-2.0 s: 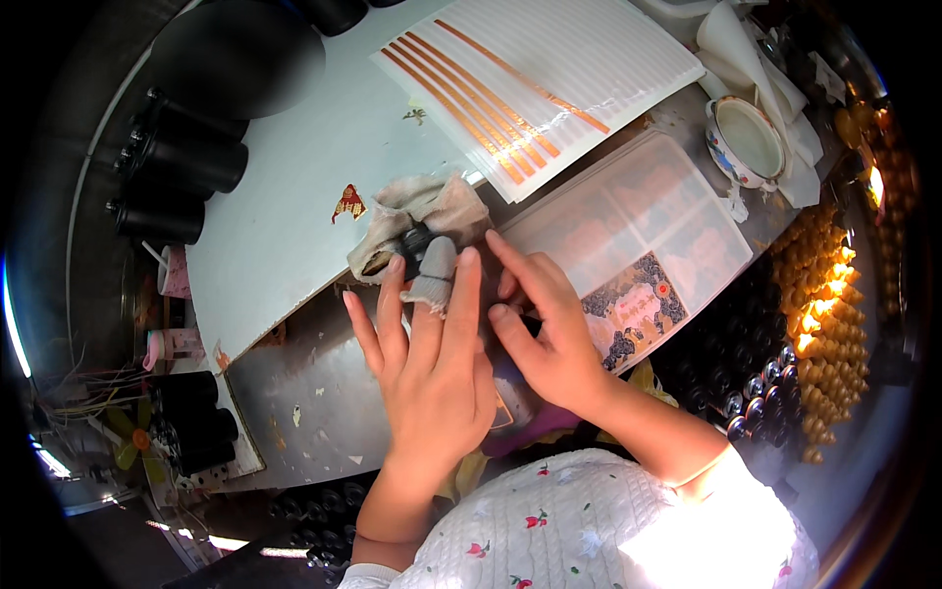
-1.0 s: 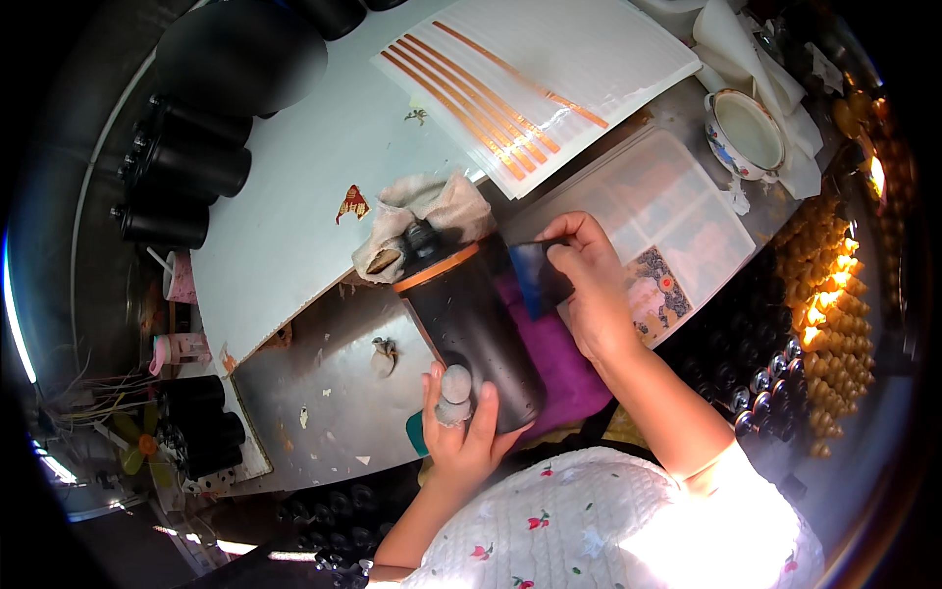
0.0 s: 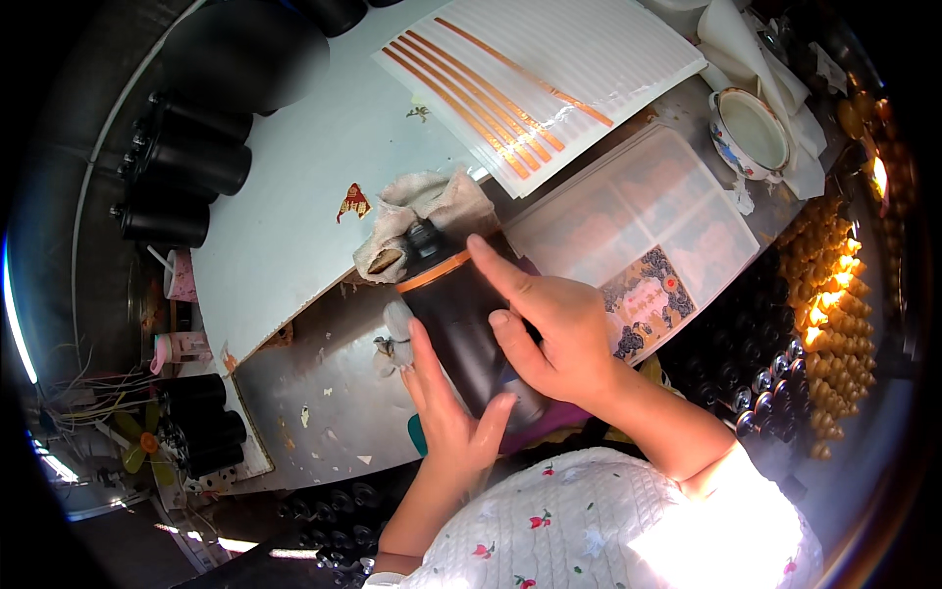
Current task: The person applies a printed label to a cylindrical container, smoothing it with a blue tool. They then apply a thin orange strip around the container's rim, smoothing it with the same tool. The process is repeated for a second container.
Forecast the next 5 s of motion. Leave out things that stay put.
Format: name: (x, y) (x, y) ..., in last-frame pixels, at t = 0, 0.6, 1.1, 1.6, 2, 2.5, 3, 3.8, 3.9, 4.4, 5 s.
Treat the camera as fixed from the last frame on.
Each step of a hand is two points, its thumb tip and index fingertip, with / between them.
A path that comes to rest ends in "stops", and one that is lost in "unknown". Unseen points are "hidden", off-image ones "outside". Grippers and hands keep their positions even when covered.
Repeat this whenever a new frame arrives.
blue plastic scraper: hidden hidden (594, 301) (585, 284) (578, 270) (567, 252) (499, 254) (504, 251) (505, 248) (488, 258) (491, 263)
left hand: (517, 393)/(412, 325) (497, 369)/(397, 303) (538, 380)/(529, 305) (520, 398)/(426, 319) (512, 402)/(415, 322) (534, 431)/(445, 358) (512, 408)/(425, 358) (509, 407)/(434, 354) (527, 407)/(436, 362) (523, 409)/(451, 356) (520, 404)/(419, 357)
right hand: (502, 312)/(481, 241) (504, 307)/(504, 232) (591, 231)/(553, 220) (497, 320)/(465, 250) (501, 313)/(493, 239) (567, 234)/(565, 192) (496, 258)/(502, 223) (504, 252)/(509, 215) (505, 248)/(512, 212) (490, 266)/(498, 224) (491, 266)/(494, 230)

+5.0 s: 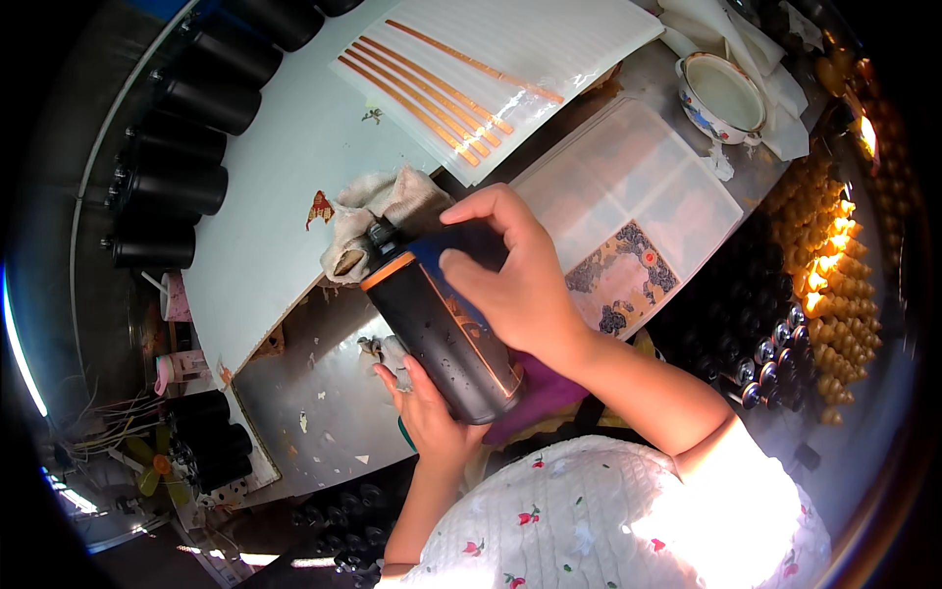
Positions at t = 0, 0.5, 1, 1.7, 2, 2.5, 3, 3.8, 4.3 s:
black cylindrical bottle with gold dragon label: (443, 330) (457, 312) (451, 307) (439, 310) (442, 308) (458, 306) (445, 330) stops
blue plastic scraper: (453, 253) (499, 289) (484, 246) (516, 171) (527, 145) (582, 146) (593, 533) (644, 371) (649, 361)
thin orange strip: (475, 62) (475, 62) (475, 62) (475, 62) (451, 48) (468, 77) outside (496, 421) (494, 417)
left hand: (505, 393)/(397, 353) (478, 334)/(396, 256) (525, 384)/(441, 334) (513, 386)/(397, 344) (510, 381)/(399, 343) (529, 394)/(408, 344) (558, 469)/(446, 358) (463, 412)/(460, 416) (469, 403)/(464, 407)
right hand: (453, 256)/(453, 220) (502, 283)/(500, 250) (475, 236)/(473, 200) (679, 266)/(669, 226) (515, 67)/(548, 80) (570, 46)/(581, 55) (558, 479)/(563, 434) (629, 310)/(634, 288) (633, 300)/(637, 277)

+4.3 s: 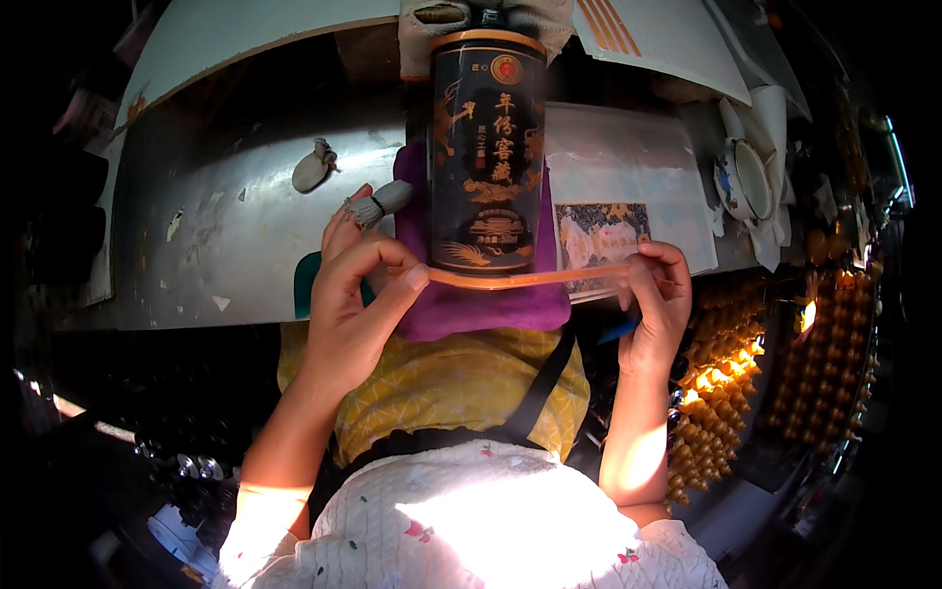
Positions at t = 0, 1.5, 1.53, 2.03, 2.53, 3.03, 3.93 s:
blue plastic scraper: (617, 331) (628, 332) (628, 331) (628, 327) (630, 327) (632, 326) (638, 341)
left hand: (421, 275)/(407, 279) (413, 253)/(460, 308) (416, 254)/(459, 308) (423, 260)/(460, 305) (427, 261)/(476, 301) (432, 259)/(485, 297) (432, 260)/(480, 287)
right hand: (632, 264)/(644, 247) (651, 266)/(657, 251) (650, 264)/(658, 250) (647, 259)/(655, 244) (654, 260)/(657, 244) (654, 259)/(658, 243) (665, 276)/(673, 257)

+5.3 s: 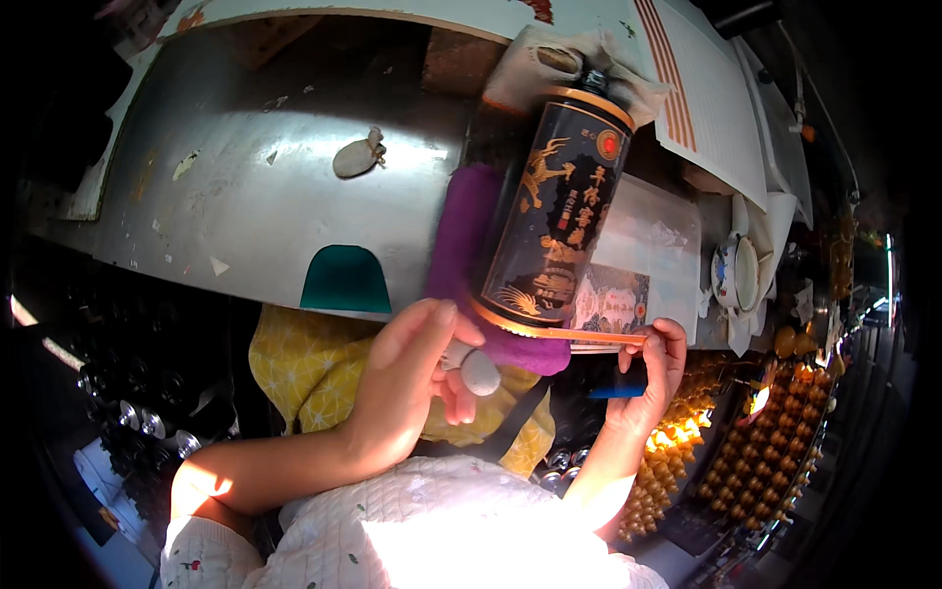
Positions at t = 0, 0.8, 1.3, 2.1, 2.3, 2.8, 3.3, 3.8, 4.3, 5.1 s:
black cylindrical bottle with gold dragon label: (558, 206) (529, 199) (553, 198) (527, 196) (531, 198) (538, 200) (538, 200) (538, 197) (530, 195) (528, 196)
blue plastic scraper: (617, 390) (601, 384) (592, 375) (573, 394) (575, 397) hidden hidden hidden hidden hidden
thin orange strip: (551, 333) (524, 322) (516, 321) (508, 327) (509, 326) (510, 324) (508, 324) (506, 325) (505, 325) (497, 324)
left hand: (446, 319)/(468, 338) (463, 385)/(459, 313) (493, 308)/(518, 223) (433, 364)/(404, 267) (435, 377)/(407, 284) (439, 382)/(413, 290) (444, 381)/(416, 286) (478, 391)/(505, 334) (489, 317)/(471, 199) (480, 309)/(479, 207)
right hand: (650, 336)/(660, 324) (618, 332)/(627, 316) (594, 317)/(605, 304) (575, 334)/(597, 288) (586, 335)/(597, 293) (554, 343)/(560, 343) (561, 333)/(562, 338) (559, 332)/(556, 326) (545, 333)/(554, 333) (492, 368)/(514, 333)

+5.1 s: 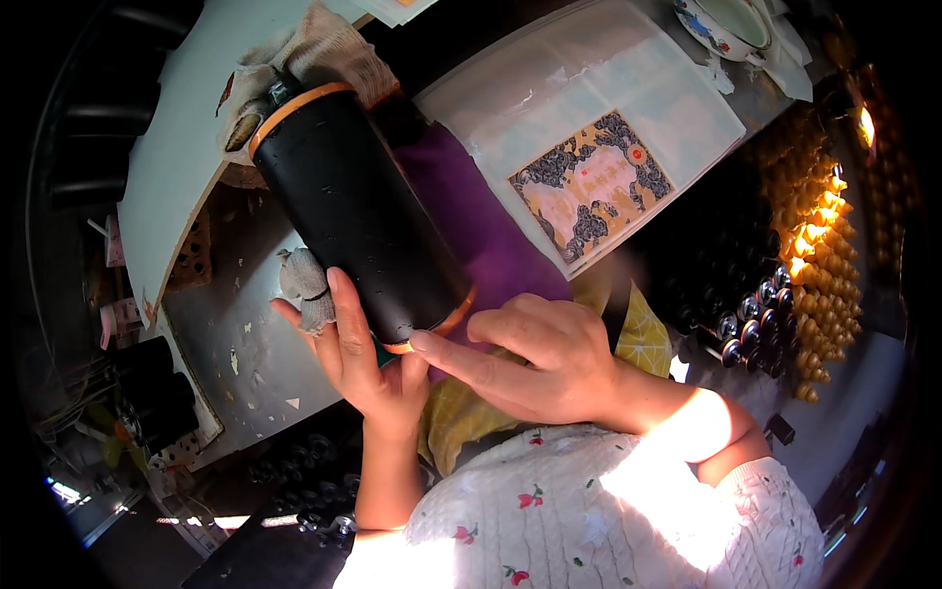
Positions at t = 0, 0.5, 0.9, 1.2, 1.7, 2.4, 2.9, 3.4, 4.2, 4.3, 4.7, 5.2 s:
black cylindrical bottle with gold dragon label: (361, 214) (360, 213) (360, 213) (363, 210) (370, 207) (376, 206) (377, 204) (365, 212) (358, 213) (359, 212) stops
thin orange strip: (446, 324) (445, 324) (432, 335) (440, 329) (438, 329) (448, 322) (446, 324) (420, 337) (431, 329) (428, 331) (422, 331) (440, 322)
left hand: (431, 318)/(329, 269) (437, 322)/(322, 275) (448, 341)/(327, 274) (428, 333)/(329, 270) (442, 335)/(346, 266) (405, 327)/(359, 263) (404, 330)/(356, 265) (440, 320)/(357, 272) (438, 322)/(334, 277) (434, 322)/(334, 276) (430, 322)/(330, 276) (439, 325)/(332, 278)
right hand: (485, 356)/(434, 340) (480, 353)/(431, 341) (482, 350)/(448, 292) (482, 303)/(458, 264) (470, 330)/(487, 310) (482, 308)/(493, 305) (489, 301)/(501, 296) (484, 349)/(441, 324) (506, 333)/(478, 294) (497, 352)/(463, 318) (492, 348)/(459, 317) (559, 298)/(546, 240)

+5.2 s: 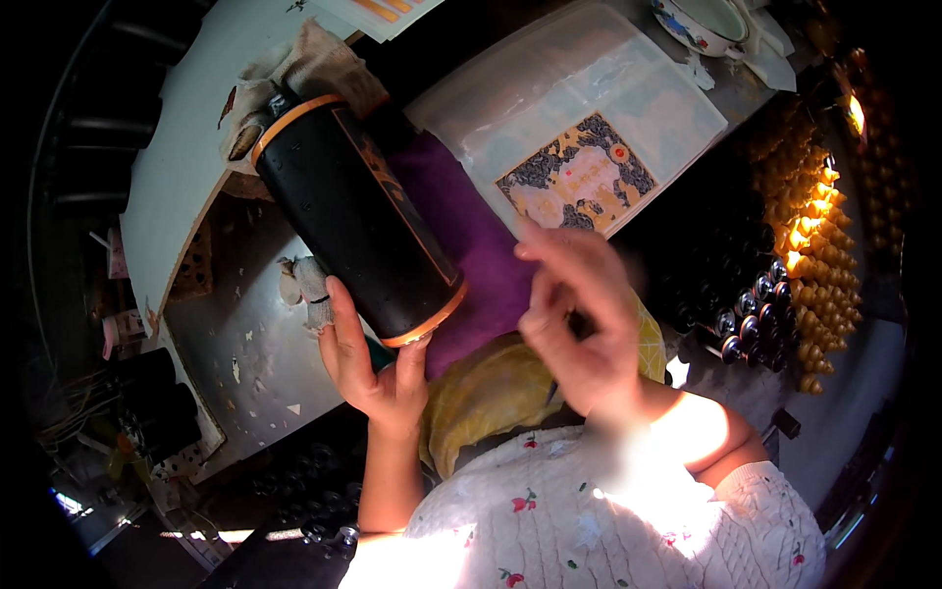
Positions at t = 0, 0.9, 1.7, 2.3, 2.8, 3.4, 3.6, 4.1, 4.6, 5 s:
black cylindrical bottle with gold dragon label: (359, 218) (350, 216) (349, 222) (351, 222) (349, 222) (360, 218) (355, 219) (355, 219) (369, 223) (782, 306)
blue plastic scraper: hidden (457, 313) (483, 296) (487, 290) (484, 291) (495, 310) (495, 310) (499, 309) hidden hidden
thin orange strip: (433, 322) (412, 342) (420, 334) (424, 335) (417, 334) (434, 328) (442, 320) (442, 320) hidden hidden
left hand: (433, 325)/(329, 282) (441, 311)/(334, 242) (452, 329)/(298, 277) (435, 314)/(328, 253) (422, 324)/(297, 270) (480, 370)/(365, 330) (503, 375)/(386, 342) (518, 382)/(448, 352) (452, 295)/(261, 219) (463, 392)/(228, 293)
right hand: (544, 291)/(529, 235) (465, 326)/(454, 285) (485, 295)/(482, 257) (485, 294)/(484, 255) (481, 293)/(482, 255) (504, 295)/(468, 254) (502, 293)/(465, 253) (506, 291)/(468, 249) (380, 100)/(353, 74) (765, 375)/(822, 337)

